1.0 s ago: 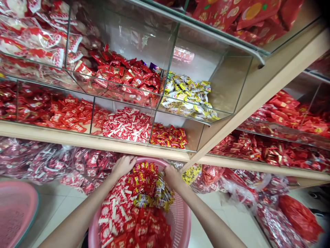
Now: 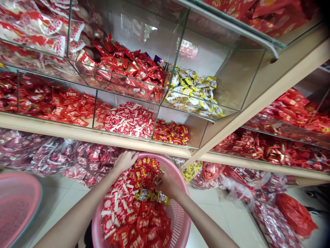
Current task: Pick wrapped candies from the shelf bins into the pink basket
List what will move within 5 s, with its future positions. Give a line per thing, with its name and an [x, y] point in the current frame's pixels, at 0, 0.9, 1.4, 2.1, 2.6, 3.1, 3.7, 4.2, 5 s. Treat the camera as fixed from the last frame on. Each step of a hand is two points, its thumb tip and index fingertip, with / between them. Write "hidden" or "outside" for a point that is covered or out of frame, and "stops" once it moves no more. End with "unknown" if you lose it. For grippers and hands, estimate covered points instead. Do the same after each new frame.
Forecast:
pink plastic basket: [142, 207] [142, 208] [142, 208] [141, 206] [144, 192] [145, 187] [145, 186] [145, 185] [145, 182]
right hand: [157, 187]/[158, 183] [148, 190]/[148, 189] [143, 199]/[143, 193] [143, 192]/[141, 192] [223, 80]/[224, 84] [212, 102]/[211, 92] [216, 97]/[214, 90] [211, 102]/[211, 103] [208, 103]/[212, 102]

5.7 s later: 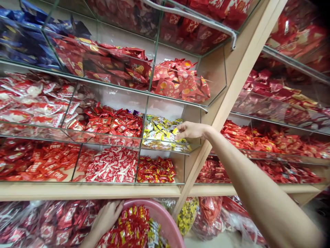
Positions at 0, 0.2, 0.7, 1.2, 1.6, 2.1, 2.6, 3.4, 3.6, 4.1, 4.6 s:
pink plastic basket: [133, 243] [133, 244] [134, 246] [133, 245] [133, 244] outside outside outside stops
handful of yellow-and-white candies: [176, 132] [176, 133] [175, 134] [175, 134] [175, 134] [176, 133] [184, 123] [161, 231] [163, 227] [154, 231] [154, 233]
right hand: [174, 138]/[175, 138] [173, 141]/[176, 140] [173, 140]/[177, 139] [172, 140]/[177, 140] [173, 140]/[178, 141] [172, 139]/[181, 141] [182, 130]/[184, 133] [168, 238]/[168, 236] [168, 232]/[168, 229] outside outside

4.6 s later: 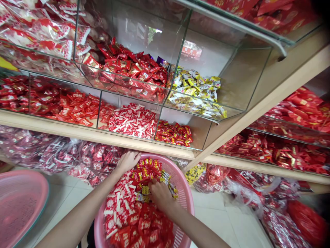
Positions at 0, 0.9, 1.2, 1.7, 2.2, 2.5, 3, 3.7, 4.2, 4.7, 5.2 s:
pink plastic basket: [144, 207] [145, 208] [145, 208] [145, 208] [145, 208] [145, 209] [145, 208] [145, 208] [145, 208] [143, 206] [148, 193]
right hand: [152, 191]/[151, 189] [168, 200]/[166, 196] [168, 204]/[162, 194] [160, 205]/[157, 195] [162, 200]/[162, 192] [171, 193]/[173, 190] [166, 203]/[162, 190] [166, 200]/[160, 188] [158, 199]/[157, 193] [150, 187]/[151, 187] [227, 78]/[221, 78]

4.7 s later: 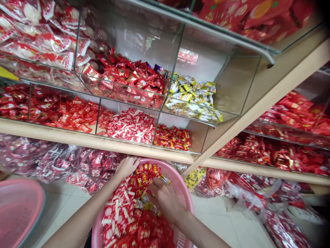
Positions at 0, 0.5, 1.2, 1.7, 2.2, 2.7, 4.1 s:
pink plastic basket: [143, 214] [147, 199] [147, 185] [146, 182] [145, 178] stops
right hand: [149, 193]/[150, 193] [220, 84]/[215, 84] [199, 90]/[199, 93] [197, 95]/[199, 97] [202, 88]/[197, 75] [200, 92]/[193, 82] [199, 88]/[197, 82]

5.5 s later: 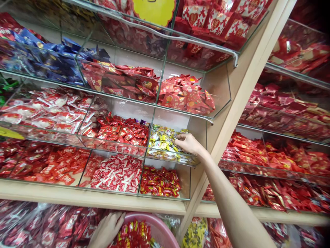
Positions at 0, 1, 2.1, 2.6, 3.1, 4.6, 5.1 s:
pink plastic basket: [131, 246] outside outside outside outside outside outside
handful of yellow-and-white candies: [178, 138] [180, 136] outside outside outside outside outside
right hand: [174, 141]/[174, 141] [177, 138]/[177, 134] outside outside outside outside [165, 227]/[166, 225]

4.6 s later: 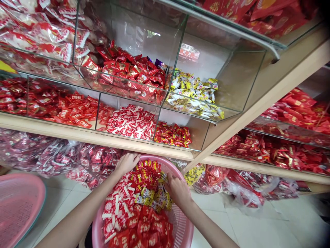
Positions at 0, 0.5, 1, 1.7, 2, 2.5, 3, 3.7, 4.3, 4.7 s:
pink plastic basket: [143, 210] [143, 209] [148, 190] [146, 182] [146, 180] [145, 177] [146, 175] stops
yellow-and-white wrapped candy: hidden hidden hidden hidden hidden [193, 83] [196, 83] [197, 67] [199, 75] [202, 79]
right hand: [168, 182]/[169, 179] [175, 166]/[176, 165] [227, 67]/[221, 64] [195, 99]/[197, 100] [201, 98]/[200, 101] [191, 86]/[191, 90] [198, 89]/[194, 83] [201, 71]/[194, 74] [200, 76]/[201, 78] [205, 74]/[209, 75]

